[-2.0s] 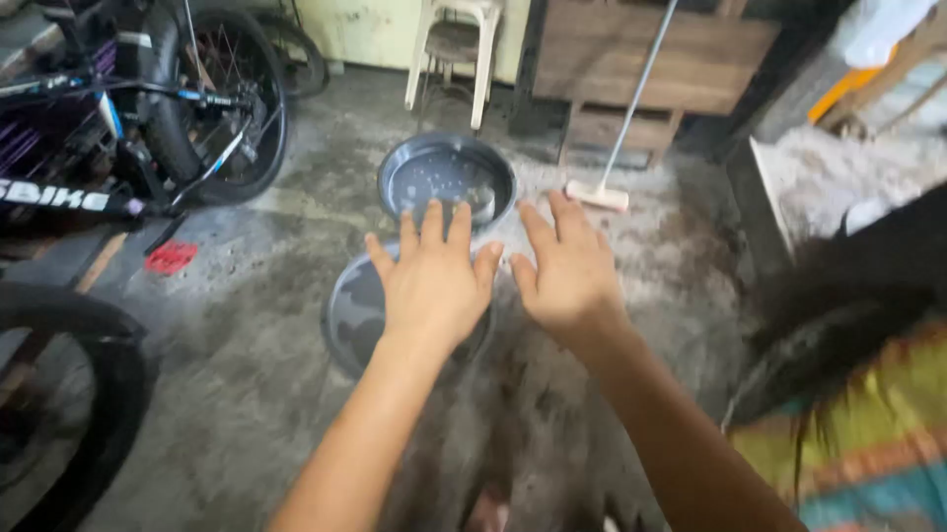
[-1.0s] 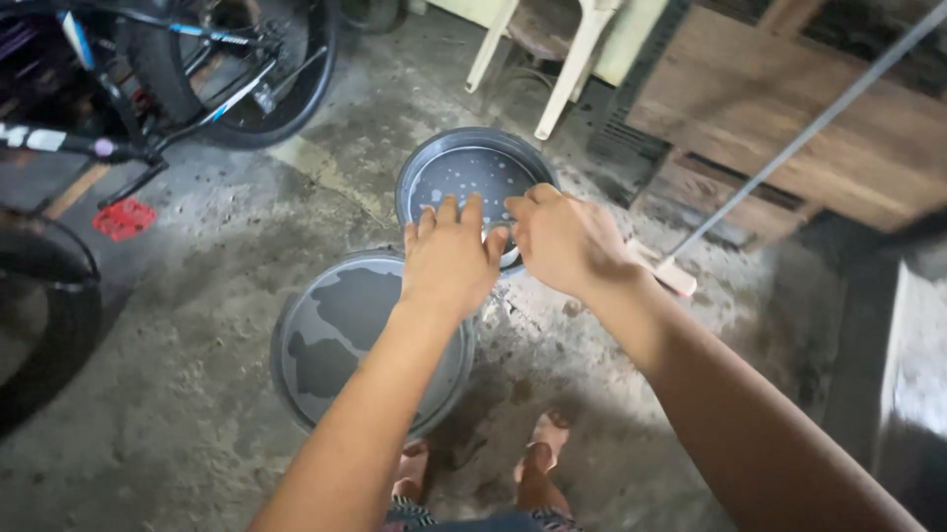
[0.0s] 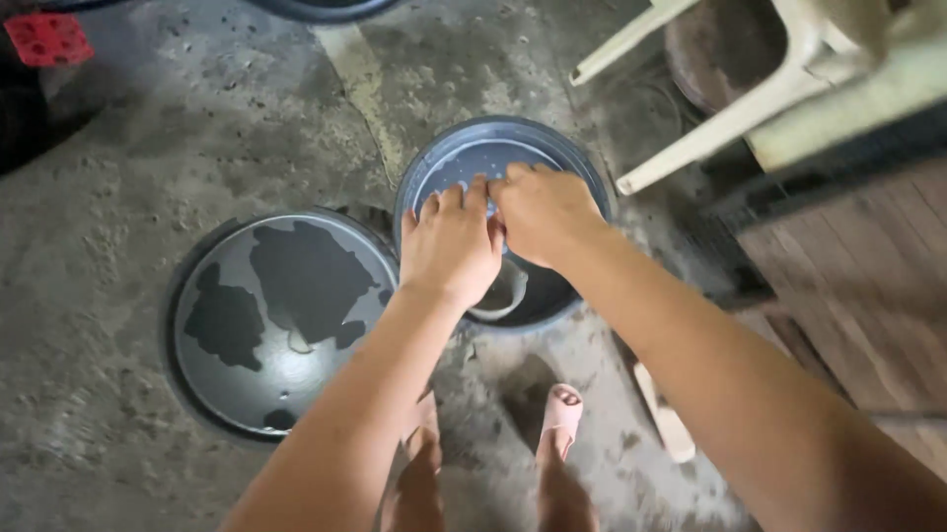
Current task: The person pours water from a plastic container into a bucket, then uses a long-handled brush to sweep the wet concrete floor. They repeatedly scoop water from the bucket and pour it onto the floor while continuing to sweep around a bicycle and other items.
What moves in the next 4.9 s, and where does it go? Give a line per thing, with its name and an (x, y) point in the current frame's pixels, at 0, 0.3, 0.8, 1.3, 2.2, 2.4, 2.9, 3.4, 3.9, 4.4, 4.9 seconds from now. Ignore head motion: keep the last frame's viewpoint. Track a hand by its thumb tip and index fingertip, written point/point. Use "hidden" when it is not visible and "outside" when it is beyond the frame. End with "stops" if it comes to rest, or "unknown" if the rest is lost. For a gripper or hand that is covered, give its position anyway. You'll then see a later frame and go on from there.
clear plastic water dipper: (499, 290) (499, 290) (499, 290) (499, 290) (532, 217) (517, 246) (436, 196) (374, 114) (562, 228) (454, 271) (305, 377)
left hand: (494, 222)/(477, 180) (501, 221)/(478, 190) (486, 267)/(471, 235) (478, 282)/(468, 256) (492, 284)/(486, 267) (487, 277)/(479, 256) (444, 276)/(432, 253) (398, 268)/(374, 242) (496, 302)/(483, 282) (479, 318)/(456, 297) (374, 387)/(341, 392)
right hand: (506, 217)/(512, 205) (509, 214)/(506, 199) (479, 261)/(470, 235) (488, 254)/(480, 245) (527, 222)/(550, 238) (531, 261)/(532, 257) (459, 229)/(463, 179) (414, 154)/(412, 150) (559, 276)/(572, 262) (488, 301)/(490, 307) (367, 381)/(372, 392)

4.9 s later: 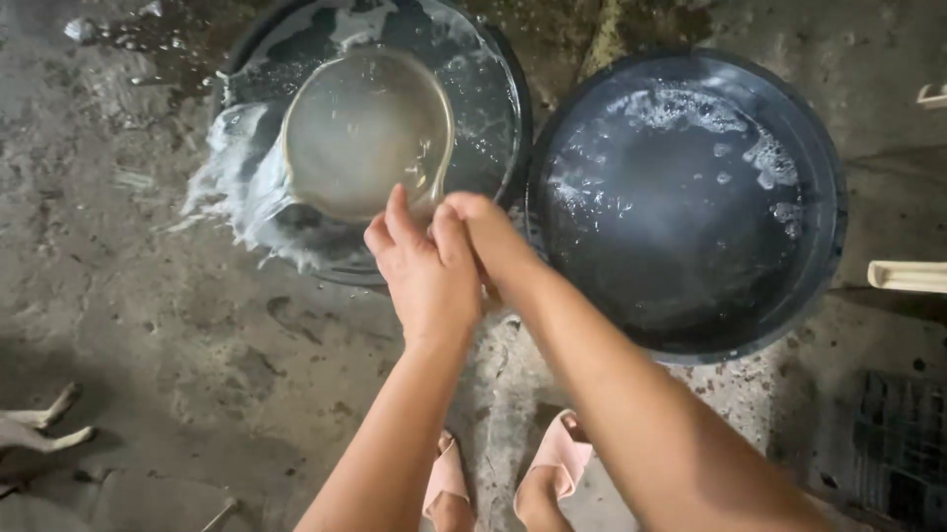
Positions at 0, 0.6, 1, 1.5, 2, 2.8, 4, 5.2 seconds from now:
clear plastic water dipper: (370, 137) (706, 319) (563, 369) (750, 302) (603, 347) (502, 262) (818, 419) outside
left hand: (451, 215)/(402, 189) (526, 392)/(503, 347) (560, 469)/(528, 427) (617, 435)/(595, 402) (542, 455)/(523, 423) (491, 385)/(464, 350) (749, 450)/(698, 416) outside
right hand: (440, 209)/(432, 233) (727, 420)/(722, 386) (573, 418)/(578, 425) (719, 361)/(750, 342) (629, 423)/(630, 428) (553, 332)/(551, 303) (758, 455)/(747, 469) outside

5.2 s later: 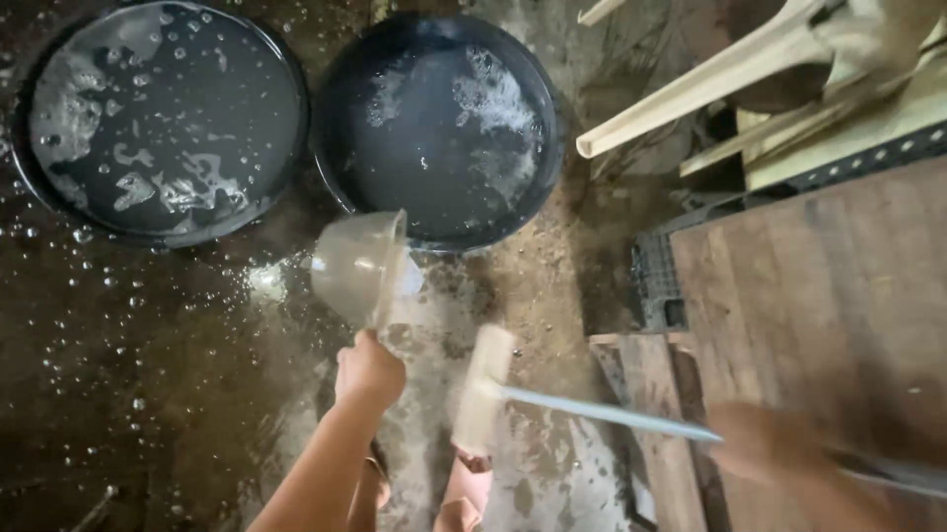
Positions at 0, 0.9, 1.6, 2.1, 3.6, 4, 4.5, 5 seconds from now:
clear plastic water dipper: (361, 269) (151, 283) (54, 329) (160, 187) (171, 53) stops
long-handled scrub brush with yellow grip: (673, 429) (206, 346) outside (46, 340) hidden hidden hidden hidden
left hand: (382, 365)/(370, 336) (24, 438)/(14, 422) outside outside unknown
right hand: (726, 449)/(725, 444) (253, 381)/(253, 344) outside (114, 358)/(126, 340) unknown

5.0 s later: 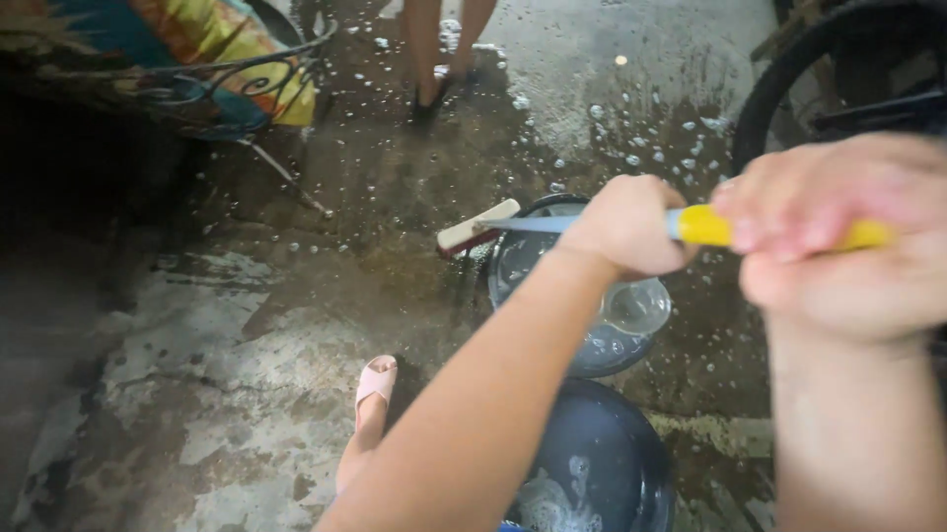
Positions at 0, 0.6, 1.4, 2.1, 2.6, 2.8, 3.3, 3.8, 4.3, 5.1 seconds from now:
clear plastic water dipper: (633, 304) (633, 304) (633, 304) (633, 304) (633, 304) (633, 304) (633, 304) (634, 306) (621, 284) (489, 245)
long-handled scrub brush with yellow grip: (592, 225) (227, 225) (272, 108) (500, 43) (645, 71) (628, 129) (600, 174) (573, 222) (553, 218) (479, 163)
left hand: (686, 247)/(670, 242) (351, 214)/(338, 199) (407, 146)/(406, 110) (530, 113)/(551, 87) (633, 132)/(648, 119) (643, 168)/(652, 155) (611, 217)/(611, 212) (578, 242)/(581, 241) (561, 249)/(557, 244) (473, 218)/(469, 215)
right hand: (777, 263)/(838, 247) (308, 165)/(309, 201) outside outside (701, 44)/(681, 46) (687, 100)/(678, 94) (631, 194)/(627, 187) (596, 293)/(591, 302) (590, 304)/(594, 303) (520, 266)/(522, 271)

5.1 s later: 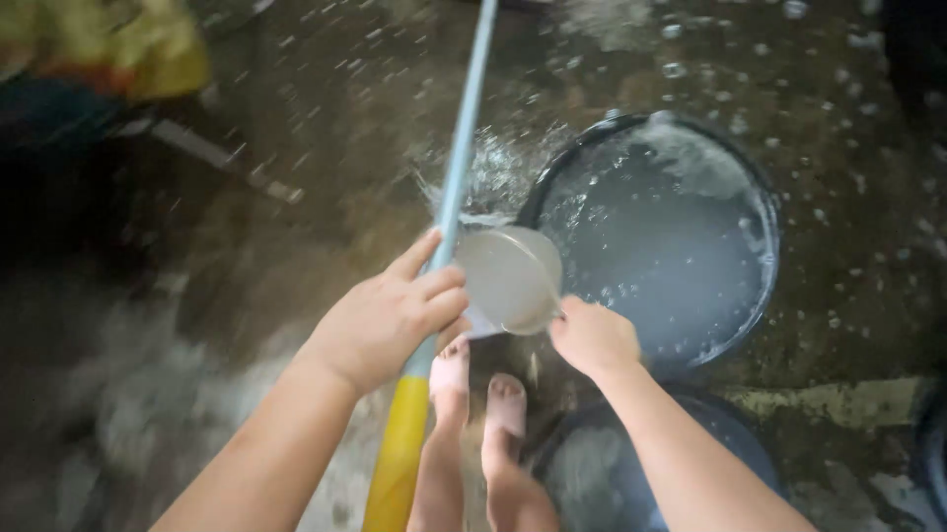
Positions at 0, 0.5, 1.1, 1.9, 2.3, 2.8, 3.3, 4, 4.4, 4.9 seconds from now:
clear plastic water dipper: (507, 278) (175, 444) (540, 353) hidden hidden hidden hidden hidden hidden hidden
long-handled scrub brush with yellow grip: (456, 185) outside outside hidden hidden outside outside outside outside outside
left hand: (459, 318)/(449, 311) outside outside unknown
right hand: (564, 322)/(569, 322) (328, 495)/(333, 486) (404, 448)/(451, 372) unknown

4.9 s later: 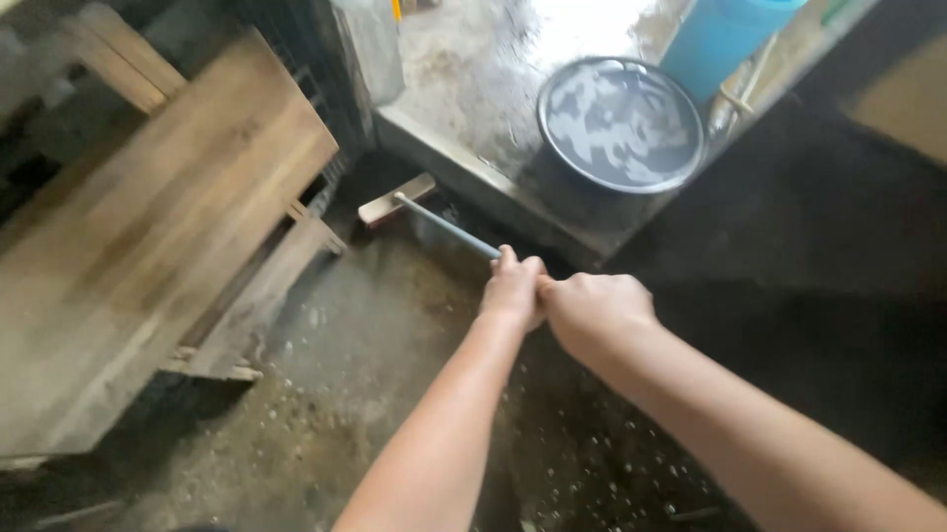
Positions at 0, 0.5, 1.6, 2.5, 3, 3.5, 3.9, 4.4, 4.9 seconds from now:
long-handled scrub brush with yellow grip: (473, 242) (723, 394) (477, 287) (438, 478) (297, 506) (305, 495) (341, 493) (457, 446) (405, 351)
left hand: (537, 300)/(539, 281) (812, 435)/(794, 423) (533, 336)/(533, 325) (491, 492)/(478, 474) (377, 522)/(351, 473) (377, 508)/(353, 470) (404, 496)/(403, 464) (525, 474)/(500, 440) (416, 467)/(407, 386)
right hand: (571, 303)/(552, 293) outside/(899, 496) (571, 361)/(546, 338) outside outside outside outside outside (461, 410)/(463, 400)

